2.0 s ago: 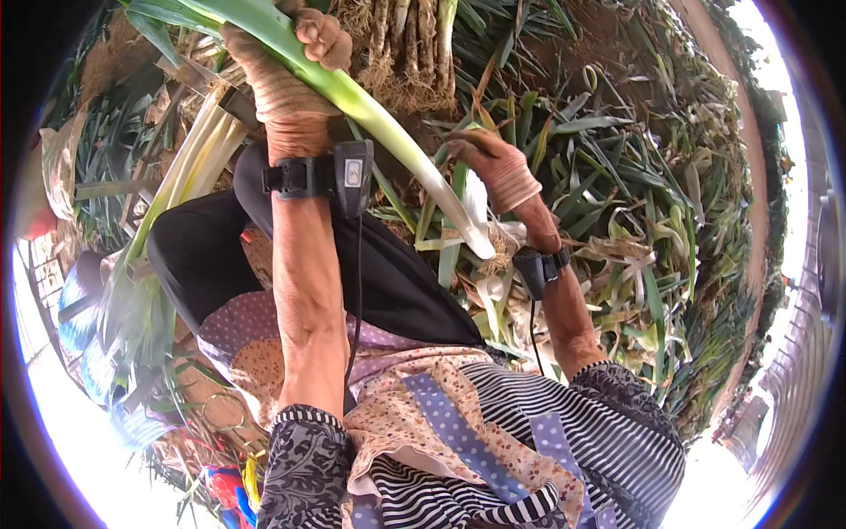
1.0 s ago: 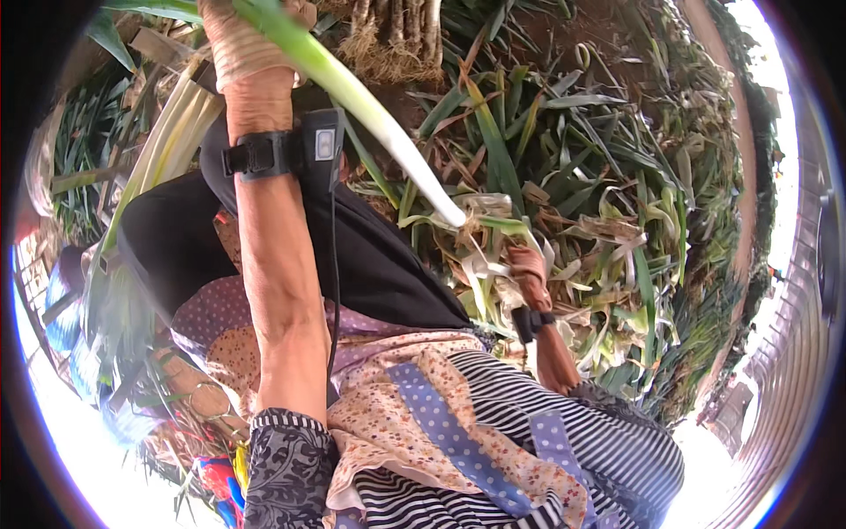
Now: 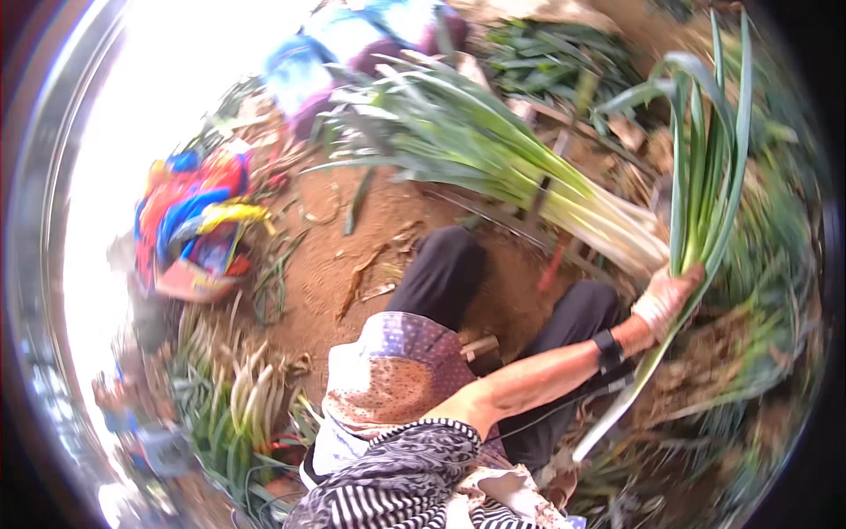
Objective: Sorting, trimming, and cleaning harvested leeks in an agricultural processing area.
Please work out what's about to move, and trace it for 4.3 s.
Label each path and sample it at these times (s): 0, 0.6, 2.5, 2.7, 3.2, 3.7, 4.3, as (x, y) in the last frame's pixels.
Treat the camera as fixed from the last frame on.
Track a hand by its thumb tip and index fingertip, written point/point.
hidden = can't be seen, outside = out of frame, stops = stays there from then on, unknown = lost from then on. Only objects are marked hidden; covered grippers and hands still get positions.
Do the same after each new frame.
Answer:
long-leaved leek with straight white stalk: (681, 278) (354, 178) hidden hidden hidden hidden hidden
peeled leek with curved white stalk: hidden hidden (271, 424) (270, 423) (244, 417) (271, 442) (183, 438)
left hand: (701, 265)/(700, 281) (281, 140)/(333, 143) (277, 400)/(282, 394) (275, 399)/(285, 398) (262, 404)/(271, 397) (270, 443)/(277, 436) (203, 431)/(198, 418)
right hand: (543, 442)/(553, 438) (549, 390)/(557, 378) (429, 292)/(436, 282) (428, 287)/(436, 278) (446, 299)/(453, 289) (470, 304)/(475, 293) (471, 305)/(477, 296)

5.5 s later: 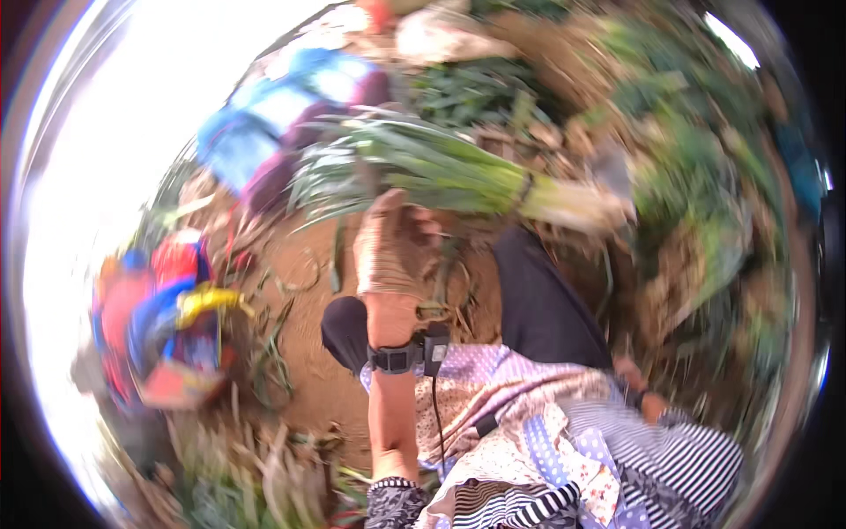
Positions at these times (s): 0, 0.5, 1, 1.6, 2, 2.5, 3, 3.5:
thick leek with muddy roots: hidden hidden (708, 309) (700, 300) (699, 302) (716, 301) (757, 302) (771, 333)
left hand: (410, 195)/(422, 195) (581, 209)/(584, 217) (679, 271)/(676, 279) (662, 270)/(657, 282) (660, 277)/(656, 287) (666, 285)/(661, 296) (668, 316)/(659, 330) (693, 331)/(687, 353)
right hand: (594, 376)/(589, 371) (573, 454)/(572, 452) (610, 385)/(609, 387) (624, 329)/(624, 337) (621, 338)/(627, 339) (643, 340)/(643, 347) (653, 350)/(655, 353) (594, 480)/(617, 471)

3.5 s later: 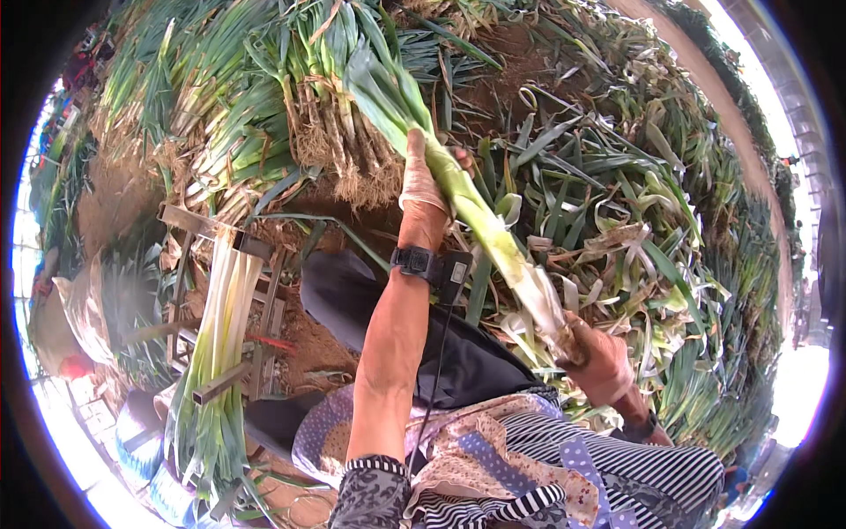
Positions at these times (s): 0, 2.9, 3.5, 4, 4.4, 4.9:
thick leek with muddy roots: (456, 188) (329, 265) (323, 270) (316, 231) (319, 261) (315, 322)
left hand: (410, 131)/(444, 141) (244, 185)/(257, 194) (247, 176)/(261, 181) (230, 192)/(245, 203) (238, 207)/(251, 211) (233, 203)/(249, 209)
right hand: (559, 363)/(567, 325) (474, 274)/(469, 230) (461, 275)/(467, 263) (572, 296)/(573, 268) (450, 229)/(455, 233) (548, 328)/(552, 323)

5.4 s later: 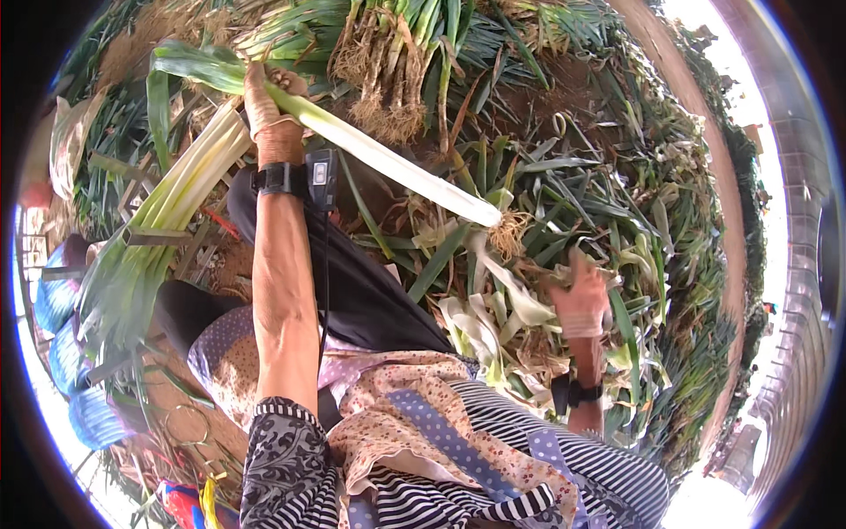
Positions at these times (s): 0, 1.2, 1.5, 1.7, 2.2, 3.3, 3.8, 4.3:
thick leek with muddy roots: (337, 132) (342, 143) (333, 137) (309, 122) (331, 71) (395, 7) (328, 105) (323, 82)
long green leek leaf: hidden hidden hidden hidden hidden (426, 150) (465, 123) (465, 123)
left hand: (253, 62)/(263, 75) (257, 61)/(277, 67) (244, 69)/(264, 78) (235, 68)/(265, 71) (303, 56)/(316, 52) (353, 76)/(379, 81) (267, 57)/(330, 50) (336, 63)/(346, 73)
right hand: (546, 282)/(579, 248) (532, 220)/(528, 177) (585, 257)/(576, 229) (502, 216)/(529, 177) (398, 185)/(413, 167) (456, 150)/(476, 138) (421, 234)/(431, 218) (382, 157)/(395, 106)

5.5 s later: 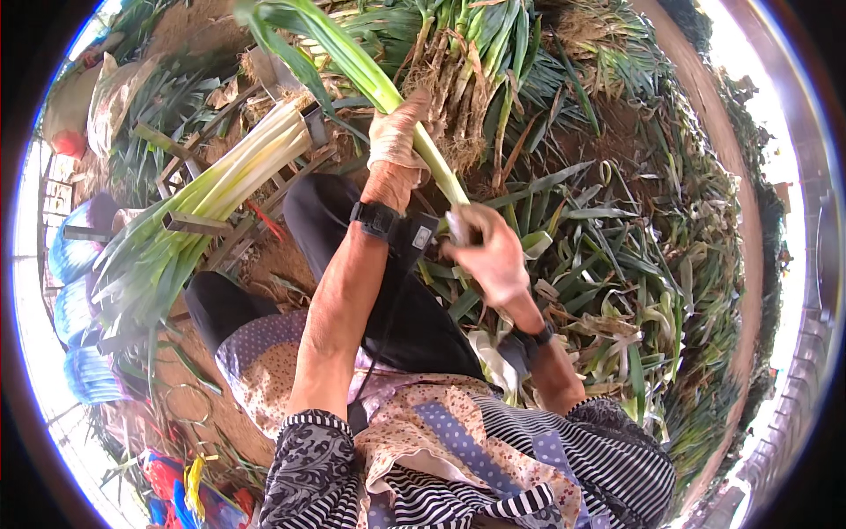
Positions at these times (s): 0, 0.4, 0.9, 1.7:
thick leek with muddy roots: (403, 119) (404, 116) (396, 112) (379, 116)
left hand: (430, 90)/(419, 98) (413, 81)/(406, 86) (408, 87)/(417, 88) (354, 79)/(376, 89)
right hand: (461, 247)/(463, 209) (552, 322)/(561, 299) (458, 201)/(460, 182) (600, 310)/(620, 307)

